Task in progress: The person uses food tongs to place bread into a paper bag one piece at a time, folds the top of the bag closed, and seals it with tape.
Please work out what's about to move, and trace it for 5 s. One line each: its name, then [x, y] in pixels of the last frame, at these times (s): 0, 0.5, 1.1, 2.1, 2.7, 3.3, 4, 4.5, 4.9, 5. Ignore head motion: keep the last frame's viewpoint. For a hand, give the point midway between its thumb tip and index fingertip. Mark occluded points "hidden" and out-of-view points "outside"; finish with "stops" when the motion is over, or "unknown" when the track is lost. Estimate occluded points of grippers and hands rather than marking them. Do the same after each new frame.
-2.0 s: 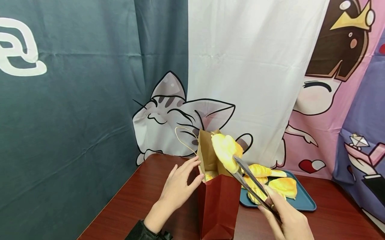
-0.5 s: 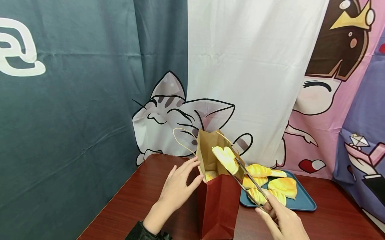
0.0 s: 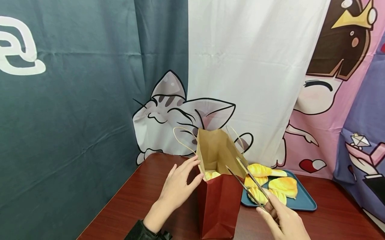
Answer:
metal food tongs: [253, 188] [253, 189] [266, 188] [282, 192] [270, 198] [262, 195] [260, 193] [258, 191] stops
right hand: [253, 201] [253, 201] [262, 200] [273, 193] [262, 194] [253, 191] [251, 190] [250, 187] stops

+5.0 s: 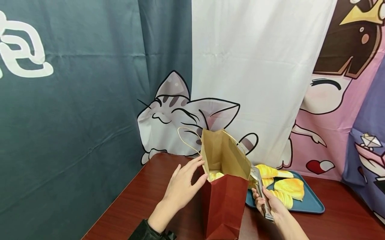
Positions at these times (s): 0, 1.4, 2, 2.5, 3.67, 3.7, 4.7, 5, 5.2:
metal food tongs: [260, 191] [273, 187] [267, 184] [252, 186] [234, 199] [234, 199] [243, 192] stops
croissant-shaped bread: [266, 172] [278, 147] [269, 132] [245, 133] [211, 154] [211, 154] [222, 154] hidden hidden
right hand: [254, 188] [264, 183] [258, 183] [246, 191] [233, 206] [233, 206] [241, 192] stops

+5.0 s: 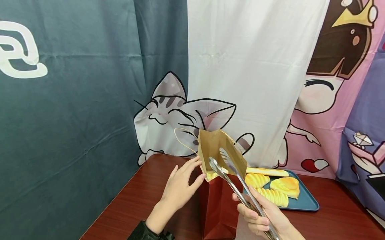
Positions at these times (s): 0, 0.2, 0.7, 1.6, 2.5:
metal food tongs: [241, 191] [242, 191] [265, 187] [291, 191] [303, 203]
right hand: [238, 191] [240, 192] [260, 186] [285, 188] [296, 198]

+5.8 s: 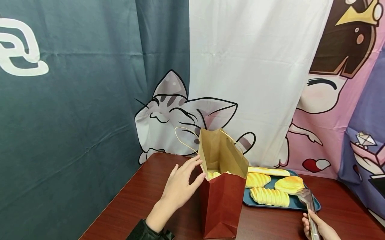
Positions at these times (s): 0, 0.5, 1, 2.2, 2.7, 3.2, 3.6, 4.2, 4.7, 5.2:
metal food tongs: hidden hidden hidden [297, 176] [283, 177] [275, 182] [270, 184] [267, 182] [283, 182] [274, 190]
triangular golden bread: hidden hidden hidden [266, 125] [247, 127] [235, 138] [230, 143] [215, 169] stops

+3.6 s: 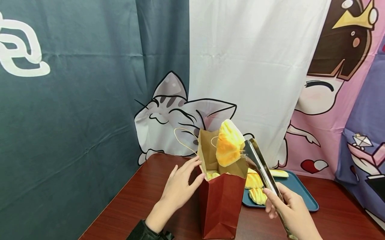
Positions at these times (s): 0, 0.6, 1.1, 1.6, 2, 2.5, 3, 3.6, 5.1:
metal food tongs: [269, 184] [266, 182] [281, 182] [273, 190] [271, 200] [269, 202] [268, 202] [270, 203] [273, 193]
triangular golden bread: [229, 144] [214, 169] stops
long ridged bread roll: [258, 196] [258, 196] [258, 196] [258, 196] [258, 196] [258, 196] [267, 196] [267, 196] [272, 186]
right hand: [259, 191] [259, 194] [272, 191] [274, 204] [273, 211] [273, 215] [275, 215] [275, 217] [278, 208]

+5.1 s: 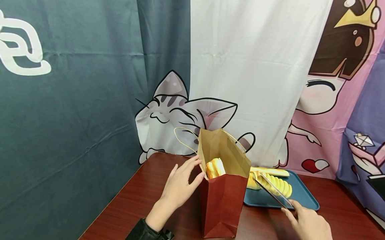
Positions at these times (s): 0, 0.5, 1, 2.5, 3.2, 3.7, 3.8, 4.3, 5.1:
metal food tongs: [274, 192] [275, 185] [279, 178] [251, 178] [249, 178] [250, 176] [250, 176] [255, 175] [284, 189]
long ridged bread roll: [274, 185] [272, 173] [270, 161] [233, 155] [232, 161] [232, 160] [232, 160] [227, 170] [227, 170]
right hand: [279, 207] [280, 199] [279, 191] [253, 194] [250, 195] [250, 192] [249, 191] [253, 187] [276, 194]

